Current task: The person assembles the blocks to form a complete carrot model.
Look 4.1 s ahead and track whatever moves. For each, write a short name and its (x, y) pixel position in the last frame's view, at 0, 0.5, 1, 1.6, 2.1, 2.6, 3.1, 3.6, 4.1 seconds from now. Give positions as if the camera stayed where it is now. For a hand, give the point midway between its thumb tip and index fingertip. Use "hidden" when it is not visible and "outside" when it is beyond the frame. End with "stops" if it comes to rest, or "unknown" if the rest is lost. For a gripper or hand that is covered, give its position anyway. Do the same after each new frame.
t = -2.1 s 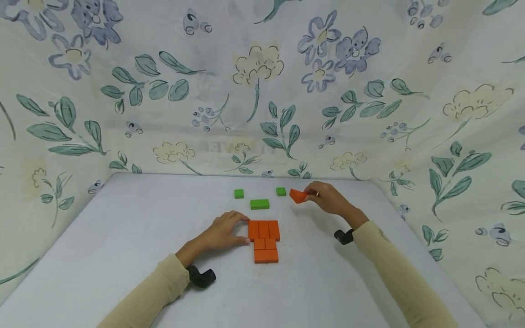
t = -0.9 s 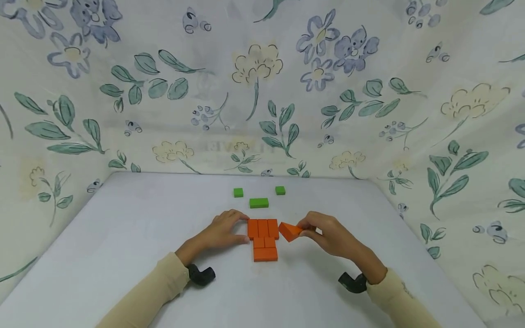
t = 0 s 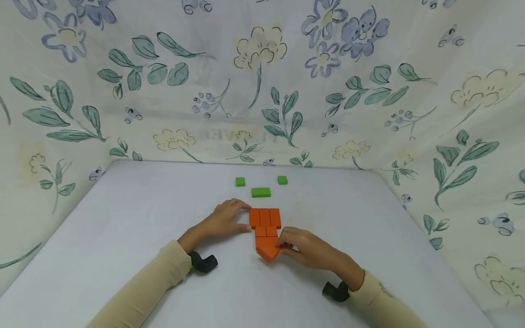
right hand: (274, 252) (272, 253) (271, 251) (271, 251) (271, 251) (282, 233) (270, 195) (262, 194) (263, 195)

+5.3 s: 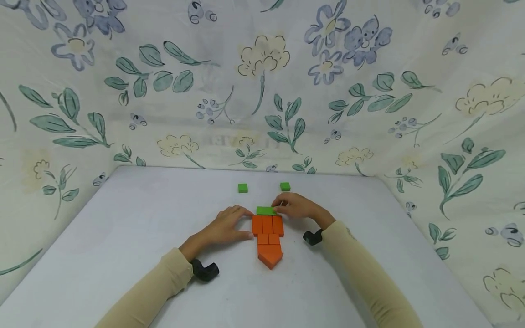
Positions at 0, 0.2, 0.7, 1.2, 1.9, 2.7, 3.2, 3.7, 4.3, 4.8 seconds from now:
right hand: (268, 210) (268, 211) (269, 209) (279, 226) (278, 223) (270, 214) (280, 224) (278, 225) (283, 184) (284, 188)

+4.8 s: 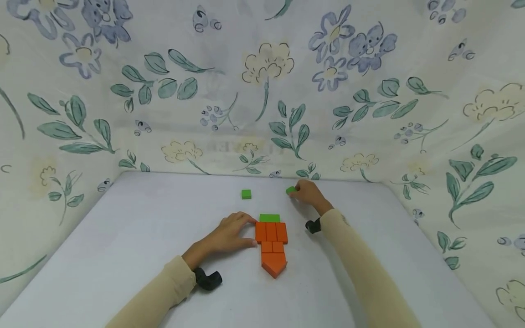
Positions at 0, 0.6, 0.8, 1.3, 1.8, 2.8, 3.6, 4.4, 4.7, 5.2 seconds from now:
small green square block: (291, 190) (286, 202) (284, 204) (281, 210) stops
left hand: (252, 233) (253, 232) (252, 232) (252, 232) (253, 232) (252, 231) (241, 210) (241, 194) stops
right hand: (287, 193) (283, 203) (281, 206) (278, 211) (279, 214) (280, 231) stops

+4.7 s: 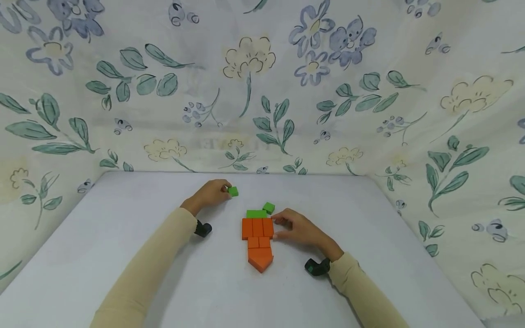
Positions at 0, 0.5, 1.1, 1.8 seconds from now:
small green square block: (233, 191) (236, 190) (242, 204) (244, 208)
left hand: (226, 192) (229, 192) (234, 207) (236, 209)

